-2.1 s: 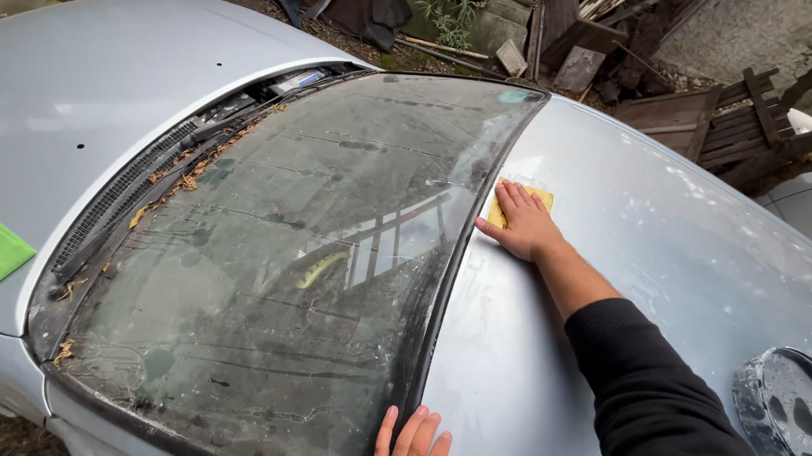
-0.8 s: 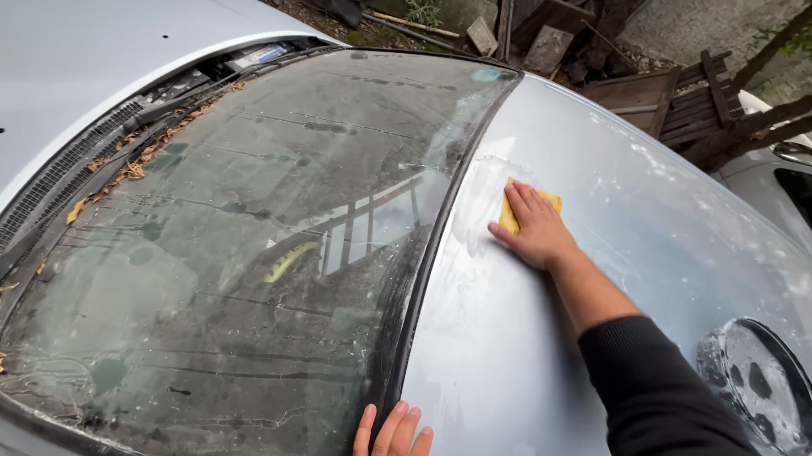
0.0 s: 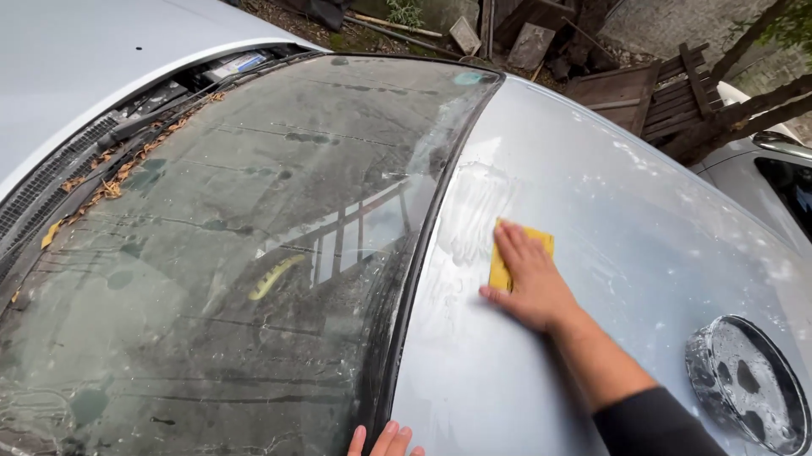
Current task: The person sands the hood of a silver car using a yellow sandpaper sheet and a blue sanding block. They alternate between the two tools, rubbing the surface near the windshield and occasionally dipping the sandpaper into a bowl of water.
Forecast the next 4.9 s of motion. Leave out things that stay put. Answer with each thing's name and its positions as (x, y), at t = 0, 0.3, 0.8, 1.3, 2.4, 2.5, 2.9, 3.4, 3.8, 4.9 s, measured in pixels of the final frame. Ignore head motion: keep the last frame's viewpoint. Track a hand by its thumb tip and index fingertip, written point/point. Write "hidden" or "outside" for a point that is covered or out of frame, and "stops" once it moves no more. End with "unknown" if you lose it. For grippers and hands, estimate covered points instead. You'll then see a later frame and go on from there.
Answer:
yellow sandpaper sheet: (520, 258) (506, 239) (536, 223) (518, 232) (464, 249) (470, 195) (475, 213) (493, 274) (509, 283) (506, 431)
right hand: (484, 273)/(506, 216) (474, 266)/(495, 208) (491, 254)/(511, 201) (477, 260)/(501, 204) (430, 293)/(439, 224) (433, 243)/(447, 192) (437, 240)/(453, 193) (464, 286)/(485, 226) (472, 297)/(495, 234) outside/(475, 386)

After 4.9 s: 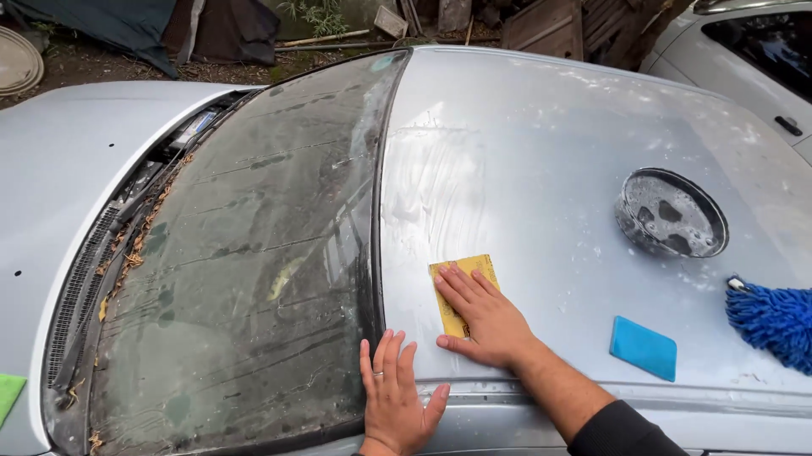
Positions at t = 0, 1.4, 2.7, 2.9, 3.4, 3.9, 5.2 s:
yellow sandpaper sheet: (466, 296) (499, 279) (672, 211) (644, 201) (701, 188) (460, 294) (457, 257)
left hand: (448, 388)/(412, 346) (473, 317)/(476, 305) (452, 393)/(426, 338) (456, 398)/(429, 345) (454, 397)/(424, 342) (440, 392)/(403, 334) (443, 386)/(395, 331)
right hand: (435, 342)/(437, 276) (728, 367)/(746, 371) (651, 228)/(667, 218) (633, 229)/(660, 181) (711, 181)/(706, 180) (423, 337)/(443, 274) (419, 295)/(445, 233)

